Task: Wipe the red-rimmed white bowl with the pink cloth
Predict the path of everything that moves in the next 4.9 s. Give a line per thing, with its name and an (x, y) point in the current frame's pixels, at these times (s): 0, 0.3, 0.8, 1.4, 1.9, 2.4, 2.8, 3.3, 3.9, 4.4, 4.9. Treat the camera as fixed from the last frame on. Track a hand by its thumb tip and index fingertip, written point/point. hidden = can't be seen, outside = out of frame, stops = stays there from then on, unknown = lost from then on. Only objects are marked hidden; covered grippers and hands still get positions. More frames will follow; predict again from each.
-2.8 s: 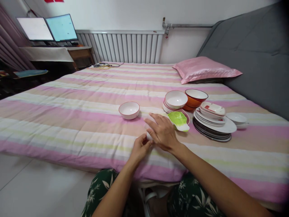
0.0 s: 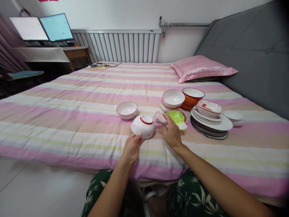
red-rimmed white bowl with floral print: (143, 127) (146, 127) (146, 127) (147, 127) (148, 127) (147, 128) (148, 127) (155, 130) (148, 127) (145, 126) (144, 126)
pink cloth: (160, 119) (157, 119) (157, 124) (165, 122) (157, 119) (157, 123) (163, 122) (156, 119) (145, 128) (147, 134) (150, 137)
left hand: (142, 133)/(141, 128) (148, 135)/(146, 128) (149, 136)/(147, 129) (149, 136)/(147, 129) (150, 137)/(148, 129) (149, 136)/(148, 129) (150, 137)/(148, 130) (154, 141)/(153, 139) (150, 137)/(147, 132) (149, 137)/(146, 129) (146, 134)/(144, 127)
right hand: (165, 124)/(163, 113) (164, 125)/(159, 113) (162, 128)/(155, 122) (172, 122)/(165, 117) (164, 125)/(157, 114) (165, 128)/(157, 121) (170, 125)/(164, 120) (165, 126)/(156, 116) (155, 132)/(143, 127) (156, 135)/(144, 134) (159, 136)/(148, 136)

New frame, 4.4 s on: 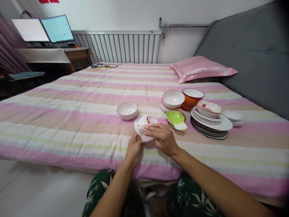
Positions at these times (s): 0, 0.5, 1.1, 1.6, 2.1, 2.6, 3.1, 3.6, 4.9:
pink cloth: (147, 134) (150, 137) (154, 138) (160, 132) (146, 127) (151, 134) (160, 125) (152, 123) (149, 142)
left hand: (149, 137)/(146, 129) (146, 134)/(144, 127) (146, 134)/(144, 127) (145, 133)/(143, 128) (141, 132)/(142, 129) (140, 131)/(141, 125) (137, 130)/(136, 126) (138, 131)/(138, 126) (139, 132)/(138, 126)
right hand: (156, 135)/(144, 134) (159, 136)/(148, 136) (158, 134)/(154, 138) (166, 131)/(159, 130) (154, 133)/(144, 127) (159, 134)/(149, 132) (168, 131)/(160, 123) (156, 129)/(150, 117) (151, 146)/(144, 135)

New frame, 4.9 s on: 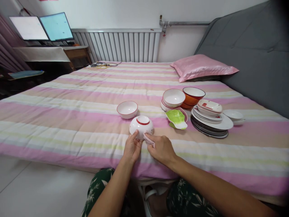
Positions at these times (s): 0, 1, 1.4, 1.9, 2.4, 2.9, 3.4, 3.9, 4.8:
red-rimmed white bowl with floral print: (141, 127) (144, 126) (151, 127) (158, 134) (160, 133) (154, 129) (152, 128) (153, 130) (153, 133)
pink cloth: (149, 140) (160, 121) (146, 124) (157, 117) (168, 123) (168, 122) (167, 124) (168, 125) (165, 125)
left hand: (139, 131)/(138, 125) (144, 131)/(141, 124) (155, 139)/(152, 135) (161, 146)/(159, 145) (161, 149)/(161, 151) (152, 143)/(156, 142) (146, 136)/(140, 126) (147, 140)/(143, 125) (140, 140)/(144, 123)
right hand: (152, 144)/(144, 134) (165, 128)/(159, 114) (150, 136)/(143, 127) (159, 122)/(153, 116) (164, 126)/(163, 115) (164, 129)/(162, 114) (163, 133)/(161, 116) (163, 133)/(161, 117) (162, 132)/(158, 117)

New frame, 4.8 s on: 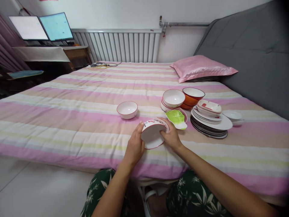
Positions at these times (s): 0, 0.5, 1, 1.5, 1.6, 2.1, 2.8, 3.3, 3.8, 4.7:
pink cloth: (165, 125) (163, 124) (165, 140) (165, 140) (165, 140) (162, 123) (154, 125) (152, 126) (167, 123) (162, 143)
left hand: (139, 141)/(144, 124) (145, 140)/(143, 123) (152, 139)/(145, 125) (149, 143)/(143, 127) (149, 144)/(143, 127) (151, 149)/(146, 127) (150, 148)/(145, 126) (152, 147)/(145, 125) (157, 145)/(144, 123) (154, 145)/(145, 124)
right hand: (162, 132)/(157, 118) (161, 127)/(156, 118) (159, 125)/(158, 121) (159, 127)/(158, 123) (158, 127)/(158, 122) (159, 128)/(157, 119) (159, 130)/(149, 123) (160, 130)/(148, 124) (163, 126)/(161, 117) (156, 129)/(156, 125)

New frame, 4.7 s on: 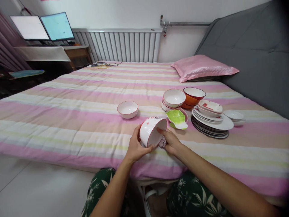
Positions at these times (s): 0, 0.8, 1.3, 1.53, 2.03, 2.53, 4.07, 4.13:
red-rimmed white bowl with floral print: (153, 132) (154, 135) (153, 136) (151, 137) (149, 136) (147, 130) (149, 131) (149, 131)
pink cloth: (162, 142) (164, 123) (157, 124) (153, 127) (144, 129) (165, 121) (148, 143) (148, 143)
left hand: (155, 145)/(145, 124) (152, 151)/(147, 127) (152, 151)/(146, 127) (151, 150)/(147, 128) (151, 146)/(147, 130) (144, 135)/(142, 129) (145, 134)/(144, 131) (145, 133)/(144, 131)
right hand: (156, 129)/(157, 125) (161, 127)/(157, 119) (159, 128)/(152, 122) (160, 131)/(148, 126) (150, 135)/(140, 135) (170, 127)/(164, 116) (152, 143)/(145, 140) (152, 143)/(143, 141)

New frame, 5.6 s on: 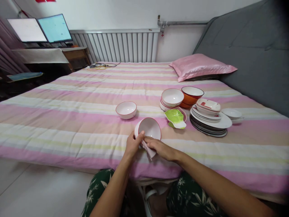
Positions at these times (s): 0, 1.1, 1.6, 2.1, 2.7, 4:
pink cloth: (149, 150) (146, 146) (146, 142) (146, 144) (149, 142) (150, 143)
right hand: (147, 144)/(134, 140) (146, 154)/(139, 140) (149, 145)/(146, 142) (143, 149)/(141, 142) (151, 145)/(145, 140) (151, 145)/(145, 142)

